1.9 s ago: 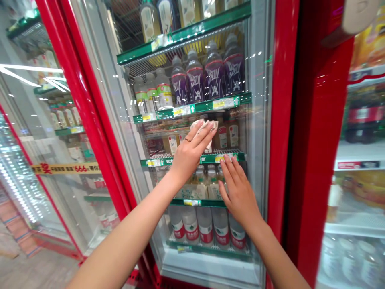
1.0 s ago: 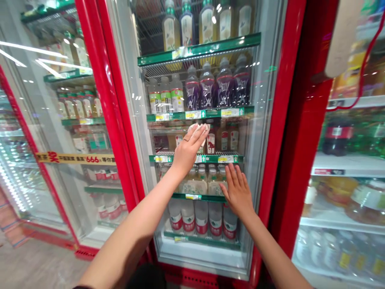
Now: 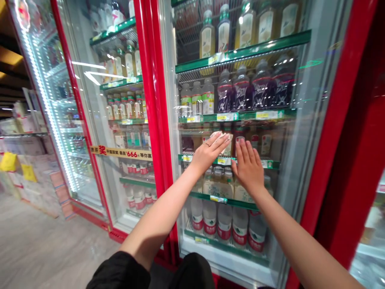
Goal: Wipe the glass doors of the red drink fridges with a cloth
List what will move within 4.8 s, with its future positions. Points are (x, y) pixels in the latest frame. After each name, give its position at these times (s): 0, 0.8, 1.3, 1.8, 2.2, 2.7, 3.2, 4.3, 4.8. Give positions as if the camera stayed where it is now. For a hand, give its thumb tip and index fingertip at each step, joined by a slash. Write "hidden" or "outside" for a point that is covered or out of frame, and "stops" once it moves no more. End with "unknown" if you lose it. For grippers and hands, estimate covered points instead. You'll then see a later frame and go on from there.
white cleaning cloth: (221, 141) (186, 141) (177, 142) (173, 144) (170, 146) (175, 147) (185, 147) (180, 142) (182, 141)
left hand: (215, 149)/(228, 140) (184, 153)/(193, 135) (176, 156)/(182, 135) (172, 154)/(178, 136) (169, 157)/(175, 139) (176, 158)/(180, 139) (180, 157)/(180, 136) (174, 165)/(167, 148) (175, 164)/(168, 148)
right hand: (230, 160)/(236, 143) (228, 165)/(226, 151) (229, 165)/(221, 152) (218, 164)/(214, 150) (216, 164)/(214, 149) (216, 164)/(214, 150) (215, 162)/(208, 147) (180, 154)/(175, 148) (187, 152)/(177, 147)

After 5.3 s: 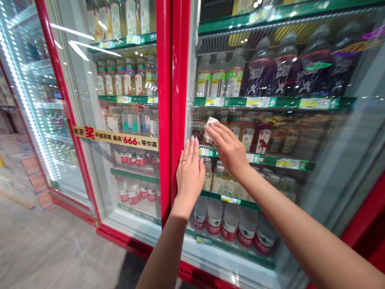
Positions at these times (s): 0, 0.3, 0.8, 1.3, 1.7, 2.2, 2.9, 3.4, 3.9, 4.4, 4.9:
white cleaning cloth: (211, 128) (223, 135) (235, 141) (240, 135) (242, 134) (249, 135) (279, 149) (278, 143) (284, 142) (288, 149) (303, 148)
left hand: (199, 159)/(198, 136) (205, 161)/(203, 139) (220, 163)/(217, 141) (220, 163)/(217, 142) (229, 166)/(227, 144) (226, 168)/(225, 150) (239, 163)/(236, 144) (236, 166)/(236, 148) (235, 167)/(235, 148) (235, 167)/(232, 149) (266, 162)/(272, 140)
right hand: (217, 141)/(204, 128) (229, 148)/(215, 136) (239, 154)/(229, 140) (246, 150)/(233, 135) (248, 151)/(238, 135) (255, 153)/(246, 137) (286, 165)/(273, 149) (282, 159)/(270, 142) (288, 158)/(280, 139) (297, 167)/(285, 149) (317, 168)/(300, 148)

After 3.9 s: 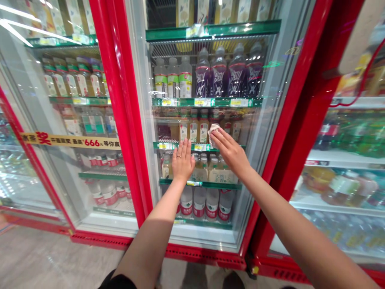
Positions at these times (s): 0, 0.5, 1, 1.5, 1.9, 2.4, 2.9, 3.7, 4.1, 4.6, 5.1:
white cleaning cloth: (214, 133) (218, 138) (227, 137) (232, 135) (237, 128) (245, 125) (258, 128) (270, 137) (276, 137) (274, 146) (280, 144)
left hand: (191, 156)/(189, 141) (191, 156)/(188, 142) (209, 149)/(211, 132) (213, 150)/(220, 134) (213, 150)/(220, 136) unknown
right hand: (220, 145)/(209, 132) (226, 151)/(214, 139) (238, 150)/(223, 137) (245, 150)/(227, 135) (245, 145)/(234, 125) (250, 143)/(242, 122) (262, 145)/(255, 124) (268, 149)/(275, 130) (271, 149)/(279, 131) (272, 157)/(280, 140) (271, 152)/(285, 138)

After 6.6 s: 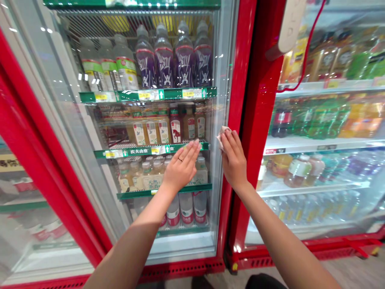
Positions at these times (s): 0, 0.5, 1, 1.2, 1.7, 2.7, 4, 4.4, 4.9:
white cleaning cloth: (224, 136) (214, 133) (200, 130) (196, 141) (189, 143) (164, 145) (162, 142) (147, 132) (127, 144)
left hand: (192, 163)/(200, 147) (193, 164)/(200, 147) (168, 171)/(166, 153) (170, 172)/(166, 154) (166, 177)/(160, 158) (151, 177)/(139, 159) (143, 176)/(131, 158) (141, 175)/(127, 157) (133, 173)/(117, 155)
right hand: (224, 150)/(225, 135) (217, 149)/(215, 132) (204, 147)/(198, 130) (200, 154)/(193, 140) (195, 156)/(185, 143) (177, 157)/(158, 146) (171, 156)/(153, 142) (163, 150)/(137, 134) (151, 157)/(118, 145)

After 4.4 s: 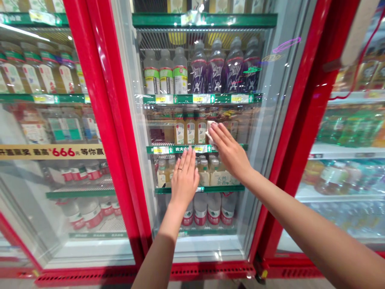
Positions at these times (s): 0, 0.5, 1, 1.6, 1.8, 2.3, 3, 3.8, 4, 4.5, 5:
white cleaning cloth: (211, 129) (192, 139) (193, 137) (183, 140) (195, 136) (187, 145) (183, 135) (158, 144) (171, 148) (156, 156) (147, 149)
left hand: (194, 169)/(194, 150) (187, 167)/(185, 149) (184, 170)/(183, 151) (178, 168)/(174, 149) (173, 166)/(167, 148) (163, 166)/(156, 147) (164, 167)/(158, 147) (159, 168)/(151, 148) (156, 169)/(149, 149) (147, 169)/(136, 149) (144, 170)/(133, 149)
right hand: (217, 147)/(210, 131) (207, 153)/(194, 139) (205, 154)/(192, 139) (196, 153)/(178, 139) (209, 150)/(190, 136) (201, 156)/(184, 145) (195, 149)/(180, 134) (170, 157)/(154, 144) (183, 160)/(167, 147) (169, 165)/(150, 155) (163, 158)/(141, 150)

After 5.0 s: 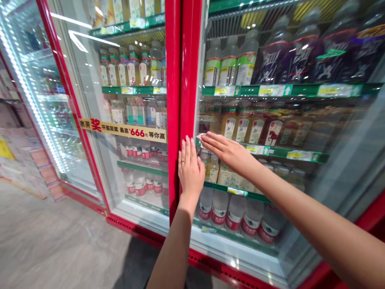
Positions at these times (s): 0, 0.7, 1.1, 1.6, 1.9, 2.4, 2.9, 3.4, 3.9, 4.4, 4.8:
white cleaning cloth: (202, 140) (203, 134) (193, 131) (201, 140) (208, 152) (210, 158) (201, 146) (202, 141) (202, 141) (210, 141) (208, 133)
left hand: (196, 159)/(192, 138) (190, 159)/(186, 138) (189, 160)/(185, 139) (190, 161)/(186, 141) (198, 161)/(197, 143) (203, 156)/(207, 148) (210, 154)/(210, 139) (202, 152)/(210, 136) (204, 151)/(213, 136) (207, 151)/(221, 137) (206, 145)/(218, 130)
right hand: (215, 151)/(198, 139) (217, 146)/(198, 134) (204, 145)/(189, 132) (207, 149)/(194, 144) (211, 151)/(202, 145) (222, 168)/(216, 151) (246, 184)/(245, 165) (253, 182)/(262, 163) (260, 189)/(271, 169) (272, 189)/(284, 167) (279, 190)/(289, 171)

